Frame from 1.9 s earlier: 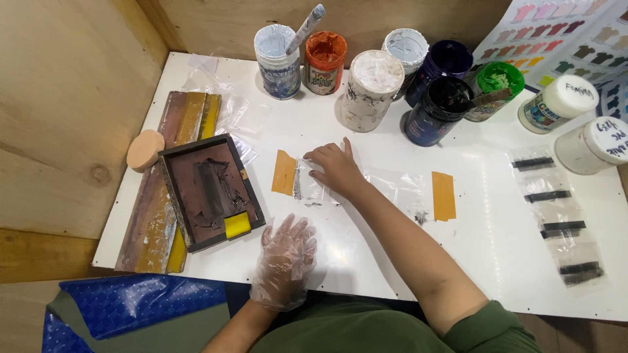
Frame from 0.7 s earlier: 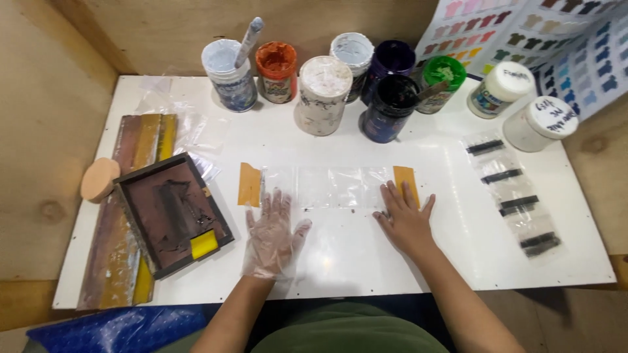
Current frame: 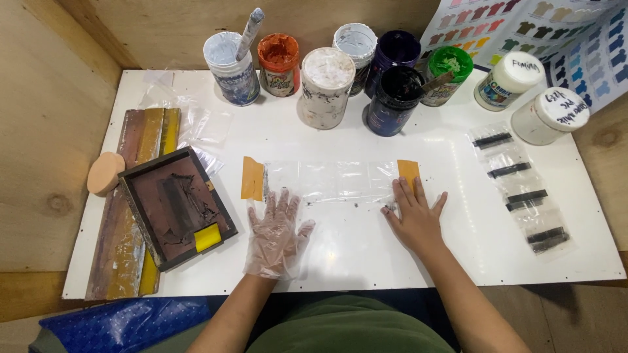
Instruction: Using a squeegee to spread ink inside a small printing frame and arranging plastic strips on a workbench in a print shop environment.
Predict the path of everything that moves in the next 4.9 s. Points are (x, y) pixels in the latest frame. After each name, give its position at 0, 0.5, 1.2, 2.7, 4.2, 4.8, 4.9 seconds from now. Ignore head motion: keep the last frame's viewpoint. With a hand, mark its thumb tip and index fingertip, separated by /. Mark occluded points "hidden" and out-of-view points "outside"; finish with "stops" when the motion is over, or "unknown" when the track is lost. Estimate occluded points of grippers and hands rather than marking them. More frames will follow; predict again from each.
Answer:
small dark wooden screen printing frame: (178, 208) (178, 208) (178, 208) (178, 208) (178, 207) (191, 205) (199, 202)
small yellow squeegee: (207, 237) (207, 237) (207, 237) (207, 237) (206, 236) (220, 233) (228, 233)
left hand: (313, 224)/(298, 198) (314, 225)/(301, 200) (315, 228)/(302, 201) (309, 218)/(285, 187) (132, 218)/(122, 215) (160, 224)/(155, 226) (168, 220)/(161, 217)
right hand: (384, 208)/(394, 184) (366, 198)/(378, 172) (365, 208)/(382, 182) (359, 202)/(374, 178) (251, 208)/(252, 175) (223, 204)/(227, 194) (232, 203)/(236, 193)

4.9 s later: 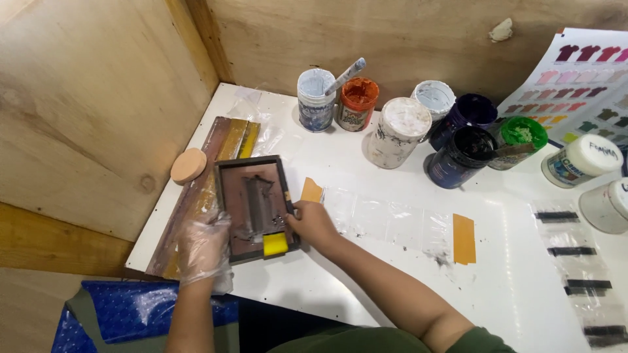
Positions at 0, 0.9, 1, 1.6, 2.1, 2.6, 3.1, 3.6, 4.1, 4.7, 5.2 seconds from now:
small dark wooden screen printing frame: (256, 209) (333, 209) (333, 210) (331, 209) (331, 210) (332, 210) (337, 211) (308, 215) (333, 207) (343, 206) (341, 205)
small yellow squeegee: (275, 244) (334, 249) (333, 249) (332, 249) (332, 249) (333, 249) (338, 253) (309, 257) (333, 247) (344, 245) (343, 244)
left hand: (233, 219)/(227, 214) (303, 203)/(302, 202) (299, 202)/(299, 201) (303, 206)/(298, 201) (305, 211)/(297, 206) (305, 211)/(300, 206) (312, 215)/(304, 215) (284, 218)/(281, 214) (302, 204)/(301, 204) (307, 206)/(305, 205) (309, 211)/(305, 207)
right hand: (288, 217)/(292, 209) (358, 231)/(365, 226) (356, 231)/(363, 226) (356, 232)/(363, 225) (357, 233)/(364, 226) (358, 233)/(365, 225) (362, 236)/(370, 228) (340, 259)/(343, 232) (353, 250)/(364, 228) (365, 245)/(374, 229) (364, 242)/(373, 228)

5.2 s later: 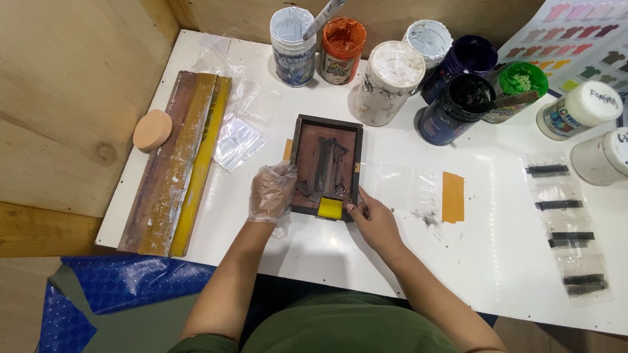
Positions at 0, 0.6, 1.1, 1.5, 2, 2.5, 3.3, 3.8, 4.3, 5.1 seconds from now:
small dark wooden screen printing frame: (326, 168) (325, 171) (326, 172) (326, 172) (323, 170) (286, 183) (322, 167) stops
small yellow squeegee: (330, 208) (329, 212) (330, 214) (330, 213) (326, 211) (287, 226) (327, 208) (329, 209) (328, 210) (329, 193)
left hand: (292, 175)/(288, 171) (292, 175)/(286, 178) (292, 178)/(287, 181) (292, 177)/(288, 174) (286, 176)/(283, 176) (250, 191)/(246, 188) (285, 176)/(283, 175) (288, 176)/(286, 176) (303, 193)/(299, 166) (335, 221)/(298, 168)
right hand: (350, 207)/(360, 191) (350, 210)/(360, 193) (350, 214)/(361, 196) (350, 213)/(361, 194) (347, 213)/(359, 191) (320, 246)/(321, 205) (358, 221)/(358, 188) (354, 218)/(361, 187) (327, 234)/(325, 206) (339, 192)/(333, 186)

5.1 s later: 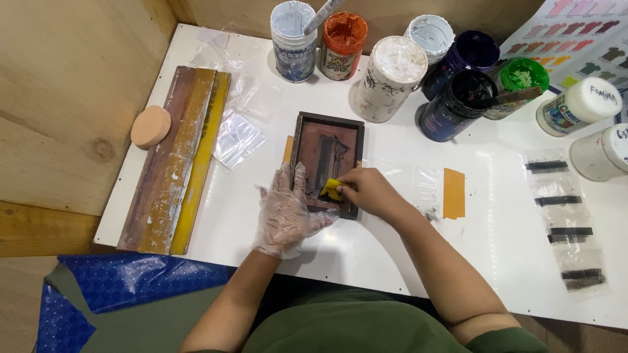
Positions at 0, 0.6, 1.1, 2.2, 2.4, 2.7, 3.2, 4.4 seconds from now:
small yellow squeegee: (333, 189) (327, 189) (326, 181) (322, 171) (321, 162) (325, 141) (338, 123) (391, 148)
left hand: (339, 217)/(301, 165) (342, 210)/(297, 165) (342, 208)/(296, 166) (339, 212)/(296, 167) (339, 211)/(295, 168) (338, 209)/(295, 168) (340, 211)/(294, 168) (293, 183)/(286, 175)
right hand: (342, 189)/(337, 183) (333, 187)/(328, 180) (331, 181)/(327, 174) (327, 171)/(323, 164) (327, 162)/(324, 155) (331, 142)/(330, 136) (342, 126)/(342, 118) (397, 151)/(384, 148)

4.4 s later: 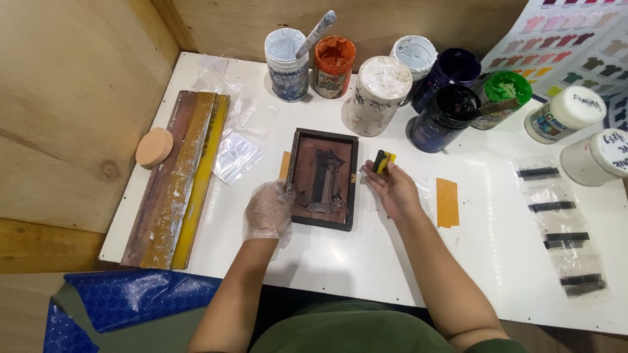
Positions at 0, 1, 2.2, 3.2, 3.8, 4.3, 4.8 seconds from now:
small dark wooden screen printing frame: (323, 179) (272, 163) (356, 185) stops
small yellow squeegee: (384, 162) (378, 172) (402, 218) (401, 217) (406, 212) (379, 154) (369, 152)
left hand: (291, 198)/(285, 191) (257, 192)/(256, 186) (326, 199)/(320, 200) (329, 199)/(319, 192) (343, 203)/(320, 182) (371, 227)/(330, 186) (372, 230)/(335, 186)
right hand: (390, 165)/(378, 162) (387, 173)/(377, 167) (408, 218)/(397, 208) (408, 216)/(396, 208) (415, 212)/(411, 207) (379, 158)/(382, 151) (370, 157)/(373, 151)

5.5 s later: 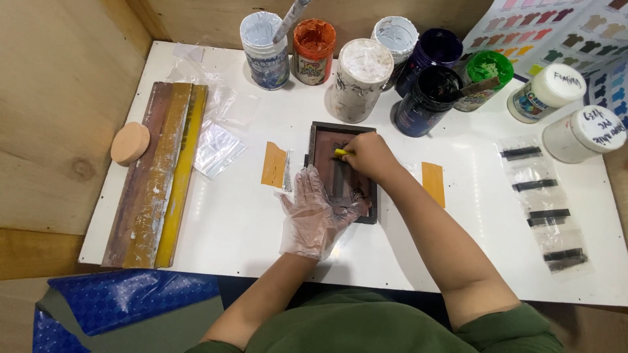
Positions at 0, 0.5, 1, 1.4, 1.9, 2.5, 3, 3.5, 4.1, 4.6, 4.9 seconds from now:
small dark wooden screen printing frame: (342, 173) (343, 173) (341, 172) (341, 174) (341, 175) (339, 171) (340, 173) (335, 174) (296, 137) (335, 169) (342, 167)
small yellow squeegee: (342, 153) (340, 176) (339, 193) (361, 164) (375, 166) (410, 160) (400, 163) (401, 163) (403, 162) (423, 167) (400, 200)
left hand: (359, 212)/(315, 171) (360, 216)/(317, 174) (354, 208)/(315, 173) (360, 216)/(315, 174) (353, 206)/(311, 168) (312, 194)/(303, 177) (309, 193)/(299, 179) (298, 192)/(294, 193) (261, 179)/(253, 167) (301, 194)/(298, 186) (311, 192)/(305, 188)
right hand: (345, 159)/(344, 152) (347, 179)/(343, 172) (347, 196)/(341, 189) (365, 164)/(366, 157) (378, 163)/(377, 161) (418, 163)/(411, 166) (408, 165)/(402, 161) (407, 167)/(401, 161) (410, 165)/(403, 160) (429, 170)/(423, 165) (408, 198)/(402, 193)

